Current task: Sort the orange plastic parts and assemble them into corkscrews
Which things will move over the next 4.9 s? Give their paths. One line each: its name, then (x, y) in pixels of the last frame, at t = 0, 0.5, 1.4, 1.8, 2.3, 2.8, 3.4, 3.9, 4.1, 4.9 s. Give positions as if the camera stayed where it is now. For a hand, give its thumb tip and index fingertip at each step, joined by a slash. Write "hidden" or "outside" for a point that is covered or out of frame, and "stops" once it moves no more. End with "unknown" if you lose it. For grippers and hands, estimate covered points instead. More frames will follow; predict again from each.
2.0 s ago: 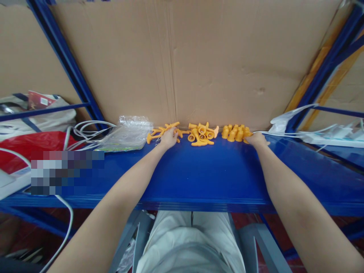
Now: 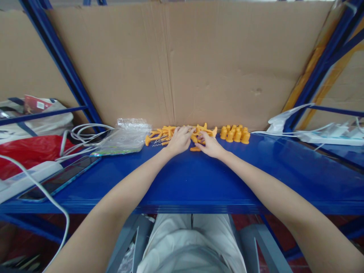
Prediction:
orange corkscrew sleeve: (192, 131) (198, 132) (200, 134) (201, 134) (201, 137) (200, 136) (233, 120) (238, 141) stops
orange T-shaped corkscrew handle: hidden (180, 128) (185, 136) (190, 138) (190, 140) (188, 144) (180, 137) (173, 130) (175, 125) (170, 126)
left hand: (188, 137)/(196, 131) (191, 136)/(197, 130) (190, 137)/(195, 135) (195, 136)/(196, 139) (194, 140)/(195, 142) (197, 139)/(196, 142) (185, 130)/(185, 133) (175, 126)/(177, 123) (172, 127)/(175, 123) (177, 136)/(175, 128)
right hand: (195, 143)/(194, 131) (198, 135)/(200, 131) (204, 134)/(200, 132) (206, 132)/(201, 132) (200, 139)/(198, 139) (200, 135)/(196, 138) (227, 122)/(232, 120) (238, 136)/(240, 132) (240, 133)/(239, 132) (195, 151)/(195, 148)

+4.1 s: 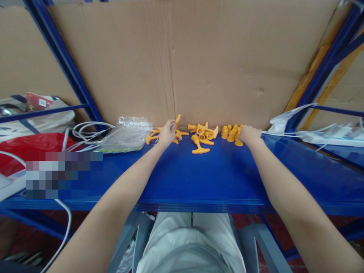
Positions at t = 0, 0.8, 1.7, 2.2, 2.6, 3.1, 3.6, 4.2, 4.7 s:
orange corkscrew sleeve: (195, 139) (195, 139) (196, 140) (192, 129) (192, 130) (199, 132) (202, 129) (205, 135) (203, 132)
orange T-shaped corkscrew handle: (200, 151) (198, 151) (198, 152) (192, 142) (187, 138) (186, 139) (185, 139) (187, 128) (187, 136)
left hand: (173, 126)/(176, 122) (177, 135)/(176, 127) (178, 140)/(180, 140) (196, 132)/(192, 144) (188, 135)/(190, 138) (192, 135)/(190, 137) (197, 135)/(192, 139) (194, 135)/(198, 137) (199, 134)/(198, 140)
right hand: (241, 133)/(240, 132) (196, 150)/(195, 147) (199, 155)/(194, 151) (198, 142)/(190, 142) (199, 140)/(190, 136) (200, 132)/(198, 126) (203, 131)/(201, 127) (200, 137)/(198, 136) (202, 132)/(198, 133)

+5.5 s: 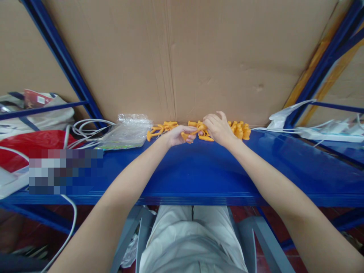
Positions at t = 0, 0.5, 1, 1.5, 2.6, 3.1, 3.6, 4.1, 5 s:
orange corkscrew sleeve: (203, 127) (201, 129) (221, 118) (226, 135) stops
orange T-shaped corkscrew handle: (188, 136) (185, 137) (182, 135) (180, 125) (181, 126) (183, 127) hidden hidden hidden
orange corkscrew sleeve: hidden hidden hidden hidden (209, 131) (209, 131) (209, 133) (209, 130) (209, 121)
left hand: (199, 131)/(198, 132) (194, 132)/(194, 134) (192, 129)/(192, 131) (181, 126)/(182, 123) (182, 134)/(183, 129) (184, 136)/(186, 130) (185, 137)/(187, 132) (188, 132)/(194, 123) (190, 129)/(196, 119)
right hand: (206, 124)/(201, 126) (202, 131)/(197, 126) (219, 119)/(217, 116) (223, 132)/(225, 134) (206, 137)/(205, 130) (209, 135)/(209, 129) (206, 135)/(209, 132) (205, 132)/(207, 129) (207, 125)/(209, 120)

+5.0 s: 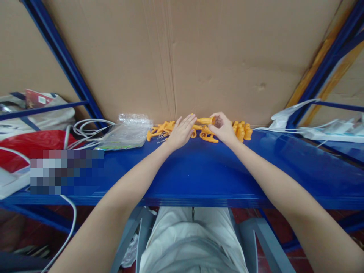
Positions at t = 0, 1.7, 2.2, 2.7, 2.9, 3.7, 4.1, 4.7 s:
orange corkscrew sleeve: (210, 121) (253, 124) (252, 129) (250, 137) stops
orange T-shaped corkscrew handle: (193, 121) (173, 122) (177, 120) (179, 122) (177, 128) hidden hidden hidden
orange corkscrew sleeve: (193, 134) (193, 134) (193, 134) (193, 134) (193, 134) (193, 131) (194, 118) (191, 107)
orange T-shaped corkscrew handle: hidden hidden hidden hidden hidden hidden (186, 130) (182, 120)
left hand: (191, 129)/(197, 119) (176, 123)/(179, 121) (179, 129)/(181, 124) (183, 128)/(183, 126) (187, 131)/(185, 128) (191, 129)/(192, 130) (189, 118)/(190, 120) (185, 105)/(187, 107)
right hand: (208, 125)/(210, 119) (246, 123)/(251, 124) unknown

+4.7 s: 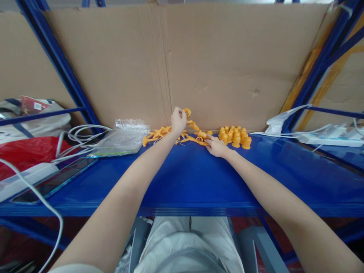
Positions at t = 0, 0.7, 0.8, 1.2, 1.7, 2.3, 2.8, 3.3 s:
orange corkscrew sleeve: (187, 113) (206, 129) (207, 129) (202, 134) (201, 137) (199, 137) (200, 137) (200, 141)
orange T-shaped corkscrew handle: (179, 125) (189, 117) (190, 117) (187, 122) (182, 130) (183, 136) (187, 138) (189, 144)
left hand: (182, 110)/(184, 112) (207, 128)/(208, 127) (204, 130)/(207, 126) (193, 134)/(199, 129) (191, 137)/(193, 136) (193, 139)/(192, 142) (196, 138)/(195, 143) (194, 145)/(194, 147)
right hand: (206, 145)/(203, 140) (207, 114)/(196, 121) (205, 116)/(198, 120) (196, 130)/(197, 132) (196, 139)/(191, 134) (200, 136)/(196, 136) (202, 134)/(196, 134) (200, 143)/(197, 141)

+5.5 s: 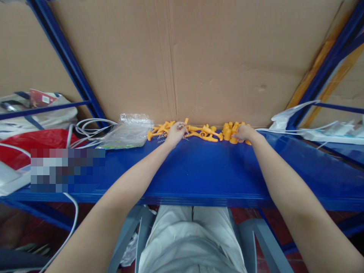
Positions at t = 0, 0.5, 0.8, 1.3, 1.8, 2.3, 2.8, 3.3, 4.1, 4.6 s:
orange T-shaped corkscrew handle: (184, 125) (182, 121) (183, 116) (185, 126) hidden hidden hidden hidden hidden hidden
orange corkscrew with sleeve: hidden hidden hidden (194, 128) (195, 130) (195, 115) (186, 112) (189, 134) (194, 133) (194, 132)
left hand: (185, 128)/(186, 125) (183, 127)/(185, 122) (184, 123)/(187, 120) (189, 130)/(187, 128) (193, 130)/(195, 129) (198, 118)/(198, 112) (192, 115)/(198, 105) (192, 138)/(202, 125) (189, 136)/(191, 137) (189, 135)/(192, 135)

